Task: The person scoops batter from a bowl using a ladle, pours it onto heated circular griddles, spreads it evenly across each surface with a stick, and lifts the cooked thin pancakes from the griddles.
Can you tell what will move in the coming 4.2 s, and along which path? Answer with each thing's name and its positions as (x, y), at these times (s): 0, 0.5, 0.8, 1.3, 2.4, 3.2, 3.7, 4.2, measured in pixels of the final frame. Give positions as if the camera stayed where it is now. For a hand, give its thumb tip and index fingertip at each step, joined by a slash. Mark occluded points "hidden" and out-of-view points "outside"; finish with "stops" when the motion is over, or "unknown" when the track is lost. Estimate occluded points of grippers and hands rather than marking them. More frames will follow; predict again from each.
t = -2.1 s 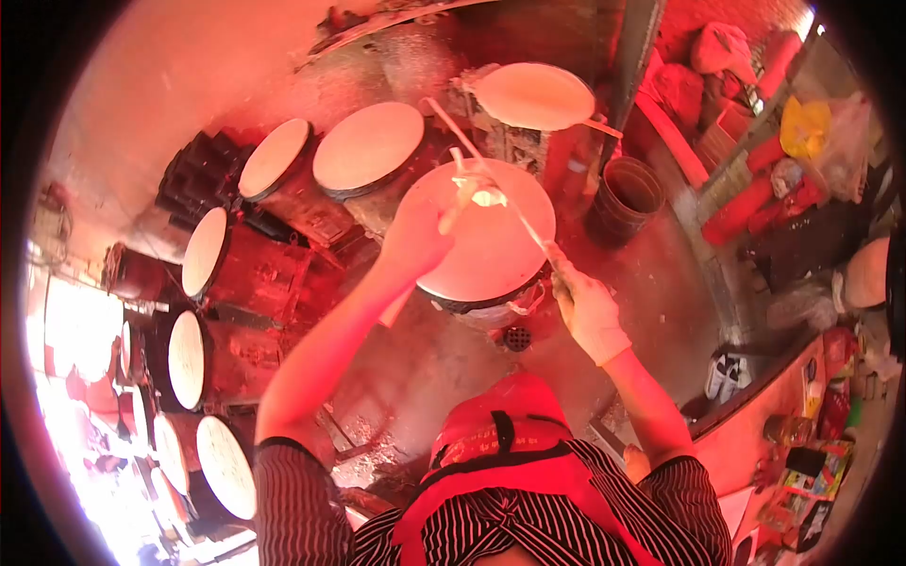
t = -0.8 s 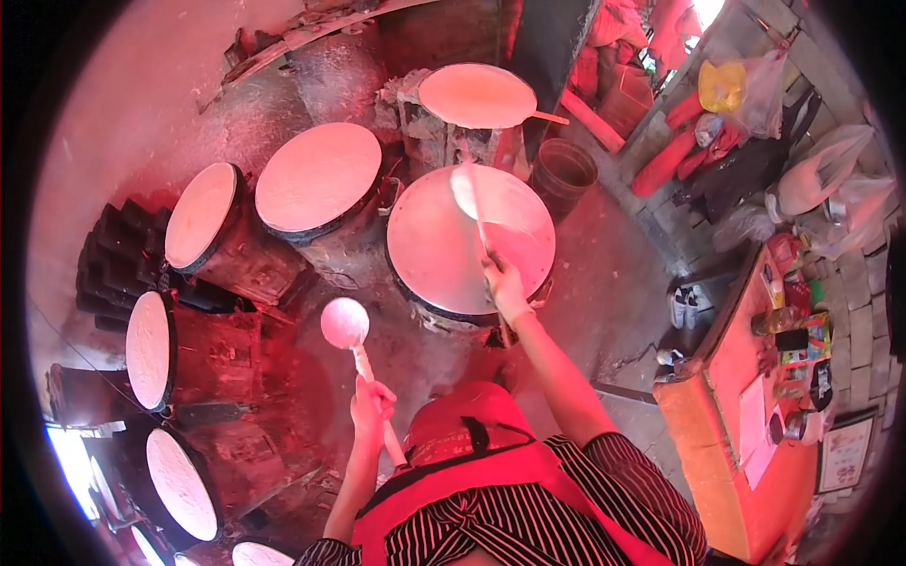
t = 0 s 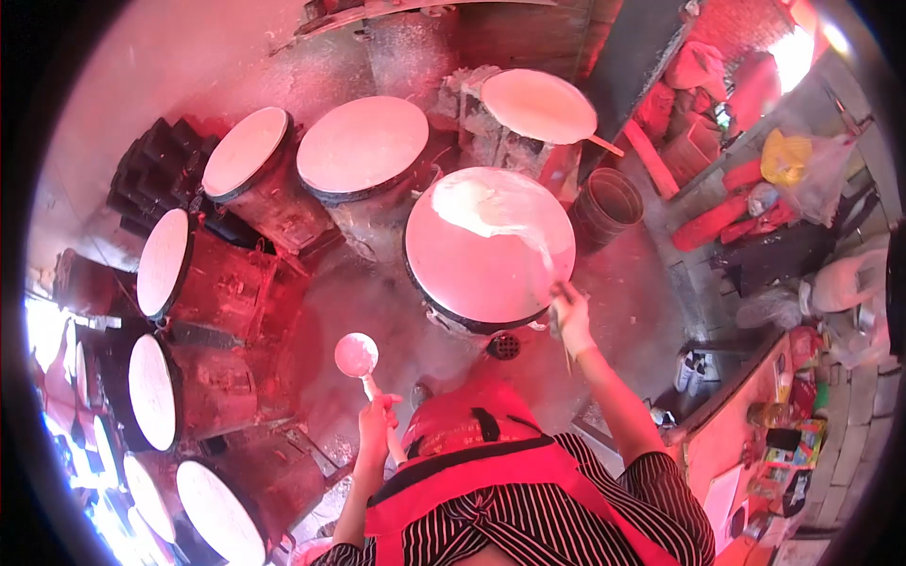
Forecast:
ladle with wooden handle: (368, 382) (393, 408) (407, 419) (411, 409) (286, 444) (349, 435) (423, 406) (450, 384)
long flat wooden spreading stick: (552, 276) (552, 256) (515, 244) (568, 278) (421, 318) (446, 343) (509, 336) (555, 300)
left hand: (380, 393)/(398, 401) (406, 411)/(422, 414) (420, 428)/(433, 429) (427, 418)/(437, 422) (299, 463)/(309, 471) (359, 457)/(371, 464) (413, 425)/(443, 435) (457, 419)/(464, 418)
right hand: (548, 286)/(547, 275) (570, 266)/(561, 256) (571, 265)/(556, 258) (602, 298)/(589, 288) (414, 337)/(420, 324) (461, 357)/(455, 353) (546, 373)/(537, 368) (562, 319)/(560, 304)

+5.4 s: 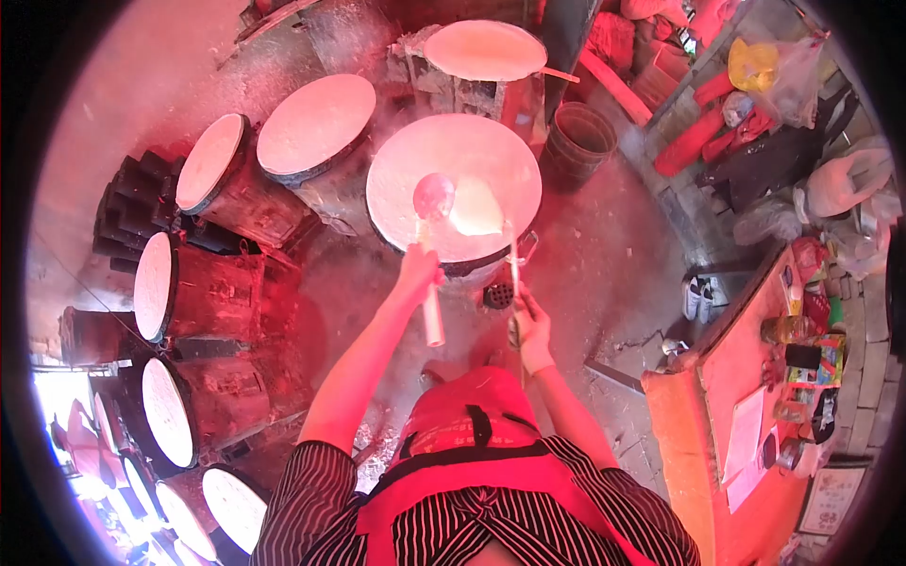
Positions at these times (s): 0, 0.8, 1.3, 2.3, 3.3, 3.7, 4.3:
ladle with wooden handle: (426, 233) (350, 294) (467, 259) (401, 285) (198, 302) (151, 269) (126, 224)
long flat wooden spreading stick: (515, 280) (519, 239) (558, 257) (496, 289) (292, 211) (167, 209) (171, 121)
left hand: (438, 251)/(435, 255) (367, 329)/(360, 332) (474, 274)/(469, 280) (398, 296)/(404, 302) (198, 308)/(205, 308) (152, 271)/(156, 269) (126, 229)/(129, 225)
right hand: (515, 301)/(516, 288) (510, 266)/(511, 253) (567, 308)/(561, 295) (521, 372)/(527, 348) (313, 275)/(316, 251) (192, 200)/(196, 193) (168, 124)/(171, 124)

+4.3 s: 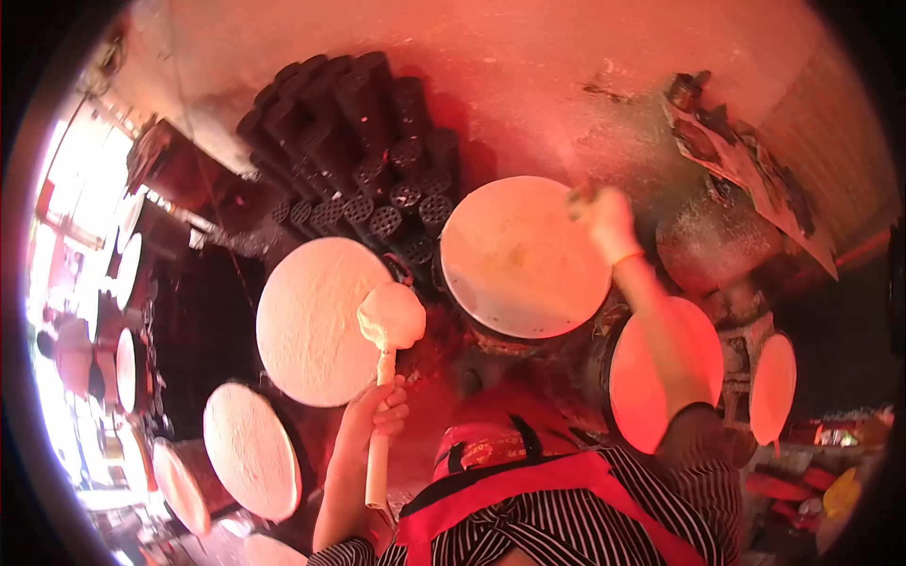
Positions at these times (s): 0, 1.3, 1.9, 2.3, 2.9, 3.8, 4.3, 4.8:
ladle with wooden handle: (386, 361) (388, 281) (575, 267) (626, 251) (658, 234) (550, 187) (433, 289) (409, 343)
long flat wooden spreading stick: (583, 201) (731, 202) (853, 327) (760, 356) (754, 305) (584, 287) (542, 258) (546, 274)
thin round cooked pancake: (525, 255) (579, 241) (826, 413) (782, 392) (774, 388) stops
left hand: (388, 384)/(400, 379) (380, 297)/(397, 299) (549, 266)/(577, 269) (615, 263)/(619, 264) (655, 242)/(656, 247) (520, 193)/(525, 191) (436, 305)/(433, 288) (399, 358)/(432, 389)
right hand: (575, 200)/(577, 203) (673, 250)/(674, 253) (855, 401)/(859, 398) (775, 392)/(781, 386) (750, 370)/(751, 367) (571, 319)/(578, 308) (535, 267)/(540, 258) (550, 305)/(548, 294)

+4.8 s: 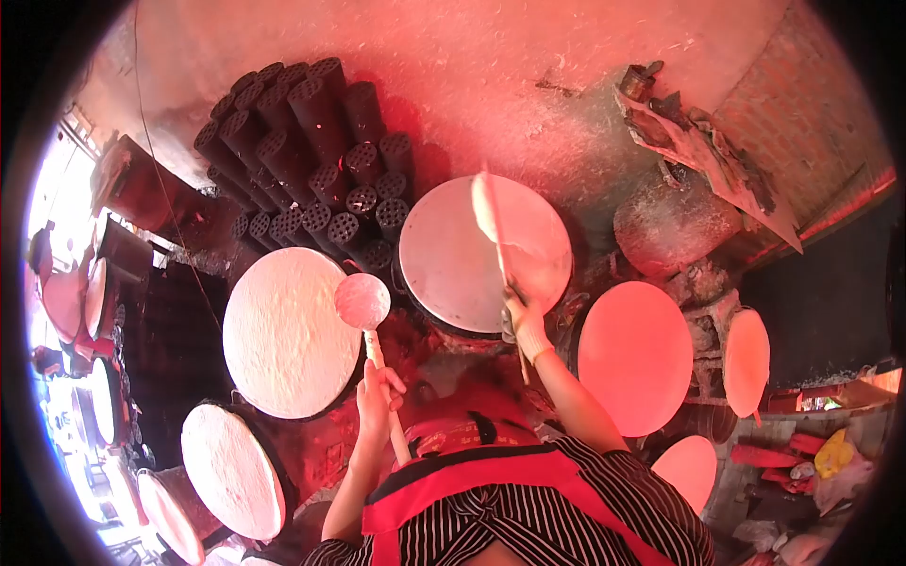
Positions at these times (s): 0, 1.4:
ladle with wooden handle: (372, 342) (430, 419)
long flat wooden spreading stick: (503, 266) (514, 233)
left hand: (364, 359)/(399, 387) (438, 425)/(461, 427)
right hand: (509, 295)/(507, 285) (548, 264)/(537, 260)

